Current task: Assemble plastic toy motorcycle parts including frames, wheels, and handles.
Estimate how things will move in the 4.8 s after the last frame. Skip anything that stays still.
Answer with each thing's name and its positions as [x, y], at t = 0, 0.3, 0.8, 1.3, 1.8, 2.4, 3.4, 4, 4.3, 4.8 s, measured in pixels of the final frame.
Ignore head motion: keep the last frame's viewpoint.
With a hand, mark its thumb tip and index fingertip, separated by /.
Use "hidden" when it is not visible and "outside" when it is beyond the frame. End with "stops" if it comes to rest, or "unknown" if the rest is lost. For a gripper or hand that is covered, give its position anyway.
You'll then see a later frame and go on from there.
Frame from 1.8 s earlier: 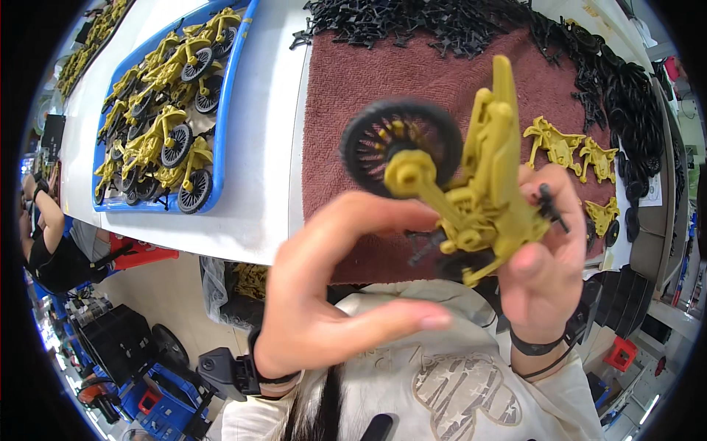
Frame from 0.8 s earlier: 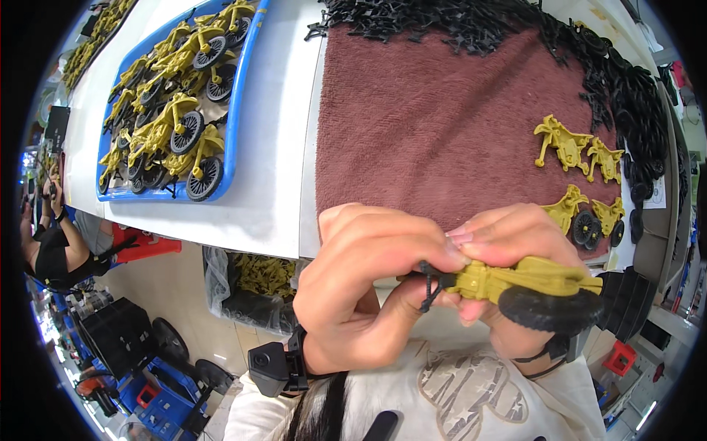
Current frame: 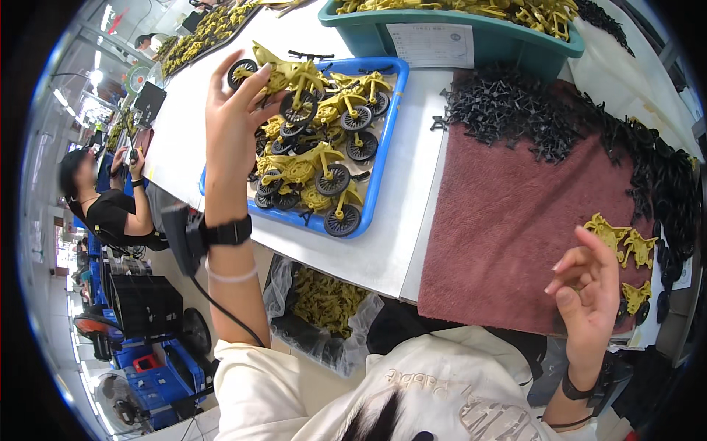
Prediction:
yellow toy motorcycle: [283, 79] [353, 71] stops
yellow motorcycle half frame with wheels: [602, 287] [602, 287] [584, 292] [533, 271] [538, 274] [538, 274] [519, 277] stops
black toy handlebar: hidden hidden hidden hidden hidden [625, 202] [548, 289] [550, 292] [567, 260] [548, 256]
black toy kickstand piece: hidden hidden hidden hidden hidden hidden [501, 309] [507, 301] [510, 299] [516, 302]
left hand: [265, 70]/[243, 57] [337, 67]/[317, 66] [358, 87]/[356, 58] [497, 137]/[502, 124] [498, 138]/[504, 125] [467, 161]/[452, 151] [488, 316]/[483, 311] [494, 310]/[489, 310] [500, 306]/[493, 310] [502, 308]/[494, 313]
right hand: [557, 287]/[580, 228] [534, 306]/[542, 273] [591, 319]/[602, 285] [538, 307]/[560, 266] [621, 177]/[624, 162] [628, 210]/[630, 193] [553, 292]/[554, 279] [557, 295]/[555, 279] [568, 278]/[571, 249] [553, 260]/[564, 250]

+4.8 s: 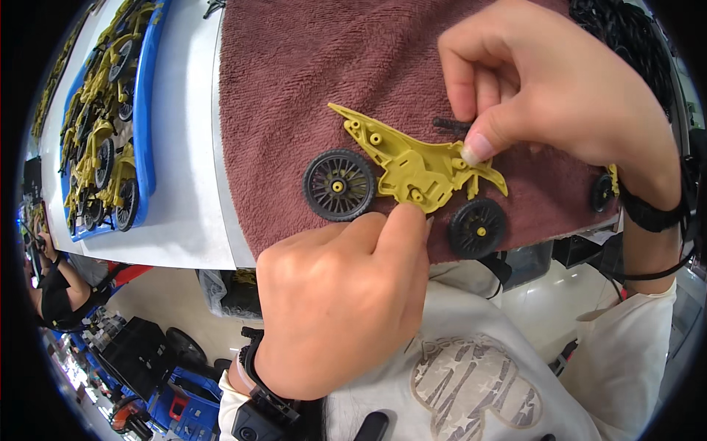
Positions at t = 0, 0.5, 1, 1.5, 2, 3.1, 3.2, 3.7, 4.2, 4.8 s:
yellow motorcycle half frame with wheels: [418, 173] [418, 173] [418, 173] [446, 216] [441, 208] [440, 227] [438, 248] [466, 169] [467, 232] [413, 238]
yellow motorcycle half shell: [560, 80] [560, 80] [653, 163] [440, 178] [435, 175] [433, 246] [433, 263] [487, 171] [473, 255] [449, 245]
black toy handlebar: [458, 126] [462, 128] [482, 141] [470, 117] [462, 111] [528, 228] [534, 260] [581, 172] hidden hidden
black toy kickstand piece: [417, 228] [421, 249] [429, 291] [440, 239] [439, 231] hidden hidden [406, 218] [402, 255] hidden
left hand: [405, 234]/[390, 250] [416, 241]/[390, 256] [447, 288]/[353, 144] [361, 219]/[384, 139] [382, 220]/[381, 145] [439, 286]/[369, 192] [439, 315]/[360, 204] [446, 309]/[397, 169] [409, 263]/[403, 224] [417, 303]/[394, 228]
right hand: [468, 132]/[486, 106] [509, 118]/[511, 58] unknown

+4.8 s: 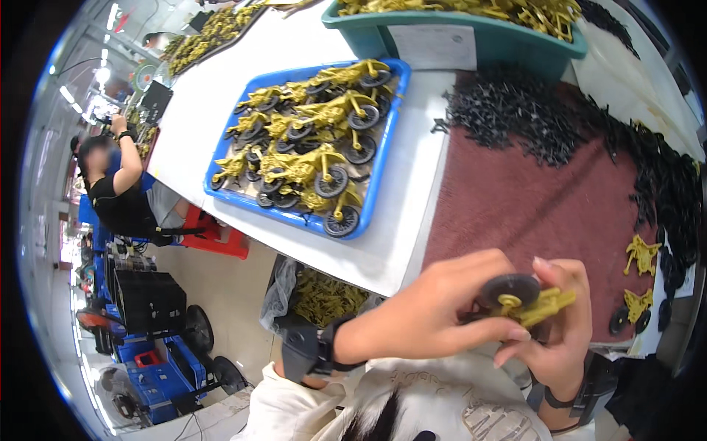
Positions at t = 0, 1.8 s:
yellow motorcycle half frame with wheels: [519, 303] [570, 260]
yellow motorcycle half shell: [530, 312] [579, 265]
left hand: [506, 338]/[511, 298] [587, 348]/[572, 237]
right hand: [490, 351]/[534, 267] [558, 317]/[598, 261]

